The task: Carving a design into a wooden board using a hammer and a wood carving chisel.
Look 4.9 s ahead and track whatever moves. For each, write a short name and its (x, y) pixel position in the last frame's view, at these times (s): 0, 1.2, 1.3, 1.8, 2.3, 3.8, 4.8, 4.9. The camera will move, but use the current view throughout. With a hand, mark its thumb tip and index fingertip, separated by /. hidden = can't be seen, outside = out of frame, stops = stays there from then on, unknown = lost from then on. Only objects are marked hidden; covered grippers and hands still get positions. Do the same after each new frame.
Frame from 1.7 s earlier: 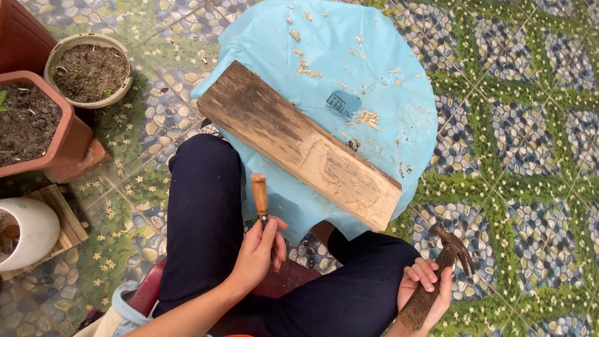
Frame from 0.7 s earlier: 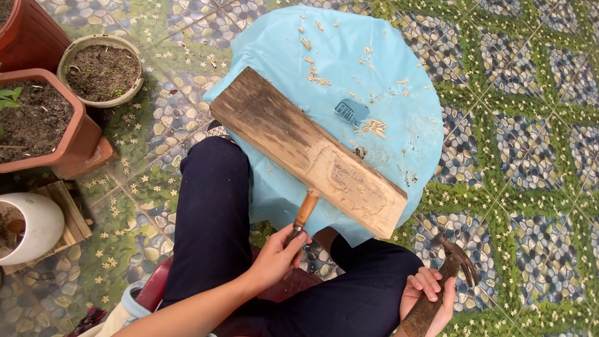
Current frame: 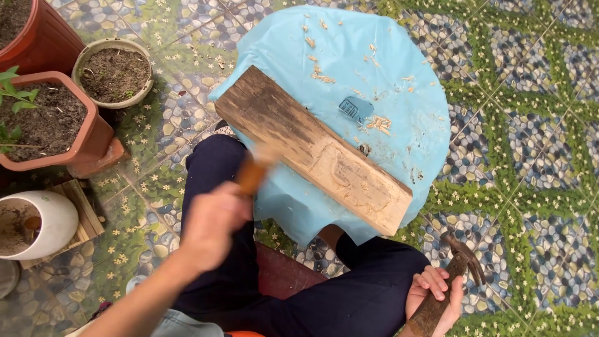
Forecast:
wood-handled carving chisel: (244, 188) (255, 188) (257, 187) (259, 187) (183, 154) (216, 174) (208, 116) (201, 118)
claw hammer with dark wooden handle: (446, 283) (444, 283) (445, 285) (446, 284) (446, 283) (445, 287) (456, 263) (454, 251)
left hand: (234, 203)/(244, 225) (242, 199)/(223, 206) (244, 196)/(224, 206) (242, 201)/(230, 203) (163, 168)/(166, 184) (204, 189)/(206, 198) (208, 131)/(215, 134) (201, 131)/(206, 141)
right hand: (461, 280)/(448, 280) (459, 282)/(447, 281) (460, 282)/(447, 281) (461, 282)/(448, 282) (460, 282)/(447, 282) (460, 283)/(448, 283) (448, 269)/(445, 259) (426, 250)/(436, 230)

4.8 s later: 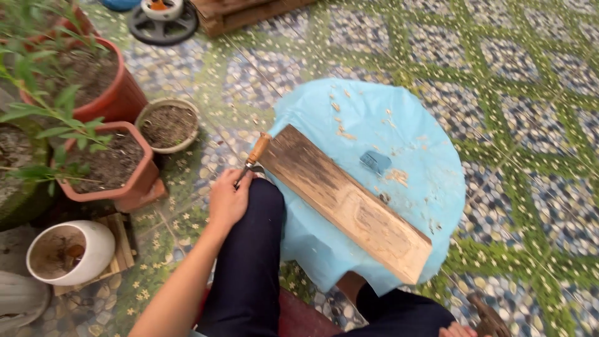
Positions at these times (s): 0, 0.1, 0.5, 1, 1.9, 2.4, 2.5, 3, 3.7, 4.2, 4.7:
wood-handled carving chisel: (251, 162) (246, 163) (239, 168) (243, 171) (239, 179) stops
claw hammer with dark wooden handle: (486, 324) (483, 313) (483, 315) outside outside outside outside outside outside stops
left hand: (250, 174)/(255, 178) (245, 174)/(247, 183) (240, 179)/(237, 194) (243, 182)/(240, 195) (242, 187)/(239, 192) (243, 188)/(235, 203) stops
right hand: (477, 330)/(473, 318) (453, 310)/(462, 288) (473, 305)/(464, 287) (489, 336)/outside outside (477, 333)/(464, 334) stops

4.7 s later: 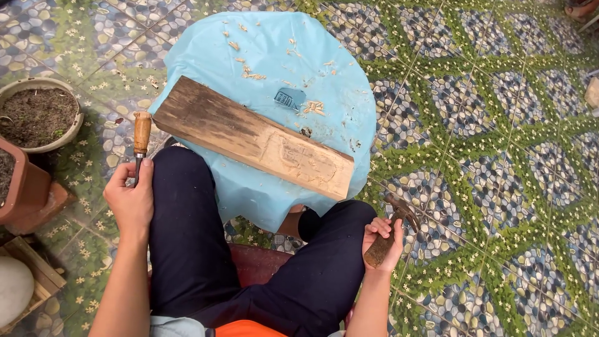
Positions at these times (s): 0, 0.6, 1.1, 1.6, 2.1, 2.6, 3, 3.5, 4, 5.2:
wood-handled carving chisel: (139, 154) (136, 154) (138, 150) (137, 150) (135, 151) (137, 152) (136, 152) (137, 151) (124, 162) hidden
claw hammer with dark wooden handle: (389, 229) (389, 229) (389, 231) (389, 230) (391, 229) (390, 230) (389, 230) (390, 231) (389, 242) (367, 175)
left hand: (146, 160)/(146, 174) (144, 161)/(144, 174) (142, 160)/(146, 158) (141, 160)/(149, 160) (141, 158)/(141, 171) (142, 159)/(142, 173) (143, 159)/(142, 172) (143, 158)/(143, 173) (133, 170)/(135, 187) (143, 168)/(147, 188)
right hand: (399, 220)/(391, 225) (399, 221)/(391, 224) (397, 220)/(389, 223) (398, 219)/(390, 222) (399, 220)/(391, 224) (399, 221)/(391, 224) (399, 220)/(391, 224) (399, 221)/(390, 225) (383, 232)/(379, 238) (360, 170)/(358, 178)

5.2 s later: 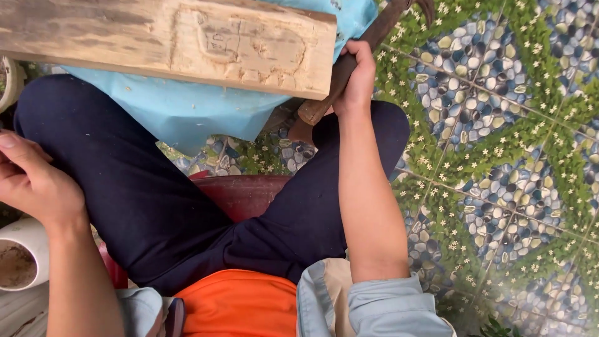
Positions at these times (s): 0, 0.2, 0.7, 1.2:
claw hammer with dark wooden handle: (360, 51) (353, 57) (343, 66) (335, 75)
left hand: (0, 140)/(39, 161) (3, 147)/(40, 172) outside/(35, 177) unknown

